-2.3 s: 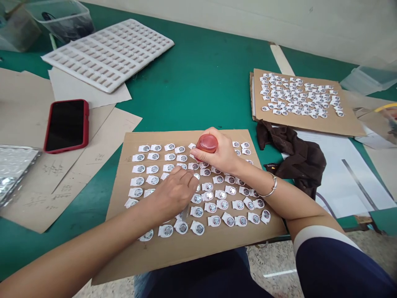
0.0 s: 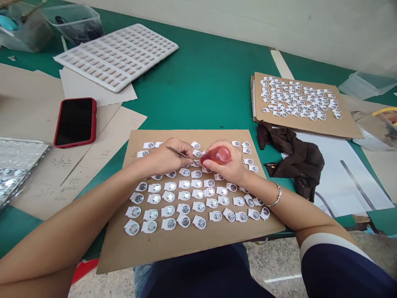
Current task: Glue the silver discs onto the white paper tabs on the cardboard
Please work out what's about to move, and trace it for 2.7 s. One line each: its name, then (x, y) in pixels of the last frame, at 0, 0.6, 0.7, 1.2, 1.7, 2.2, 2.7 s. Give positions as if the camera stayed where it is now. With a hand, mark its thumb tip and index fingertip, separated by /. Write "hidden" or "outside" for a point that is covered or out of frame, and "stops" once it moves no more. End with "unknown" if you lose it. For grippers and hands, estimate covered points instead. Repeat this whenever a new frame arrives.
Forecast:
right hand: (204, 164)/(211, 152) (205, 162)/(213, 153) (206, 162)/(213, 153) (207, 159)/(214, 150) stops

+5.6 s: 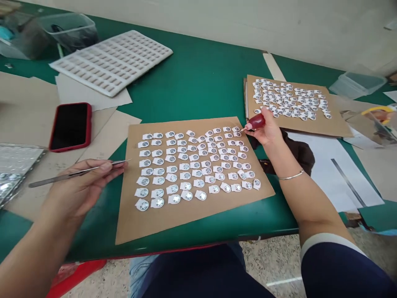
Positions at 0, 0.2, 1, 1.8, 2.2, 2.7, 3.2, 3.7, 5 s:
red glue bottle: (256, 123) (269, 104) (227, 114) (213, 123) (202, 135) (201, 137) (201, 136) stops
metal tweezers: (78, 173) (105, 162) (179, 163) (190, 176) (196, 187) stops
left hand: (114, 165)/(106, 164) (146, 154)/(141, 151) (190, 161)/(191, 161) (189, 169)/(192, 173) (192, 171)/(195, 177) stops
right hand: (266, 107)/(259, 115) (284, 86)/(277, 94) (224, 100)/(224, 111) (203, 115)/(212, 121) (188, 140)/(198, 134) (188, 142)/(198, 135) (188, 141)/(198, 135) (188, 138)/(198, 133) (190, 138)/(200, 133)

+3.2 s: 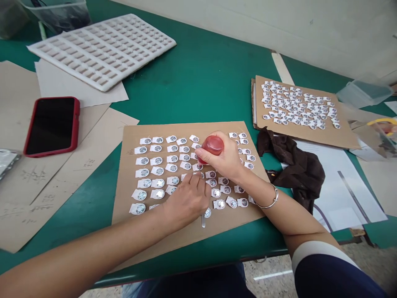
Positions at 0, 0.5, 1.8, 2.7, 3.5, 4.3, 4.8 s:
red glue bottle: (211, 147) (212, 146) (214, 145) (217, 148) (227, 158) (227, 161) (226, 162)
metal tweezers: (203, 204) (204, 205) (204, 203) (189, 171) (184, 169) stops
left hand: (201, 186)/(202, 189) (201, 184)/(202, 188) (201, 184)/(201, 189) (198, 171)/(194, 179) (197, 171)/(195, 174) stops
right hand: (196, 152)/(206, 145) (197, 150)/(207, 143) (198, 149)/(209, 142) (202, 158)/(210, 146) (215, 159)/(224, 151) (212, 163)/(221, 156) (212, 165)/(221, 157)

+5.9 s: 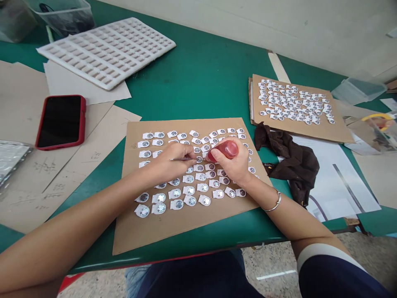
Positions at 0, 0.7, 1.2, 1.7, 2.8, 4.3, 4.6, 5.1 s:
red glue bottle: (224, 151) (224, 151) (223, 152) (223, 152) (221, 153) (241, 140) (241, 141) (224, 150)
metal tweezers: (184, 160) (184, 159) (183, 158) (183, 155) (182, 155) (184, 170) (186, 170) (200, 199)
left hand: (196, 161)/(195, 165) (196, 161)/(194, 165) (196, 160)/(194, 164) (194, 160)/(194, 162) (195, 160)/(194, 162) (197, 170)/(197, 170) (197, 171)/(197, 172) (195, 184)/(200, 188)
right hand: (212, 151)/(221, 145) (212, 152)/(221, 145) (211, 152)/(221, 146) (210, 154)/(219, 147) (209, 155)/(217, 148) (238, 130)/(239, 136) (239, 131)/(238, 135) (210, 151)/(219, 145)

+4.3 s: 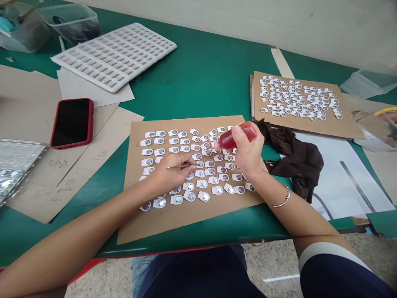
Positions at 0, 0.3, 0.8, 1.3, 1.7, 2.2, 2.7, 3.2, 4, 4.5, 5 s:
red glue bottle: (236, 137) (237, 137) (221, 146) (215, 150) (215, 150) (216, 148) (218, 147) (219, 149) (222, 159) stops
metal tweezers: (182, 166) (185, 166) (198, 194) (202, 200) (202, 200) (202, 199) (201, 198) (194, 188) (184, 150) stops
left hand: (196, 167)/(196, 166) (196, 167)/(195, 169) (193, 180)/(198, 184) (200, 181)/(201, 184) (199, 182)/(201, 184) (199, 181)/(202, 183) (197, 181)/(200, 184) (194, 180)/(197, 183) (197, 162)/(195, 162) stops
right hand: (233, 127)/(235, 133) (234, 127)/(235, 132) (206, 148)/(216, 142) (201, 153)/(210, 147) (201, 153)/(210, 147) (203, 150)/(211, 145) (204, 150)/(213, 144) (204, 153)/(214, 146) (210, 162)/(219, 153) stops

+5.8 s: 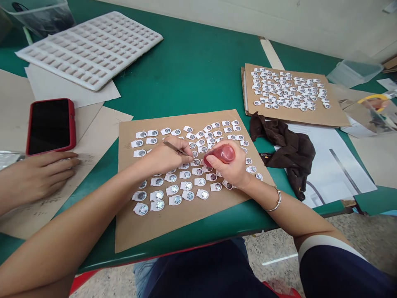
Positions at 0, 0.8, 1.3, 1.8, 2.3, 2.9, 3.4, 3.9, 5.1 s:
red glue bottle: (220, 155) (221, 153) (223, 153) (222, 152) (222, 151) (222, 151) (257, 132) (262, 136) (250, 139)
metal tweezers: (177, 150) (178, 150) (178, 150) (178, 150) (178, 151) (177, 150) (174, 150) outside (3, 181)
left hand: (195, 160)/(192, 161) (194, 160)/(191, 161) (195, 160)/(191, 161) (195, 161)/(191, 161) (194, 161)/(191, 161) (195, 160)/(191, 161) (196, 159)/(195, 159) outside/(34, 156) (46, 186)/(43, 183)
right hand: (207, 158)/(215, 150) (208, 156)/(217, 148) (210, 154)/(219, 147) (211, 154)/(219, 146) (210, 153)/(220, 146) (209, 154)/(219, 146) (261, 120)/(255, 127) (266, 123)/(260, 131) (247, 132)/(247, 133)

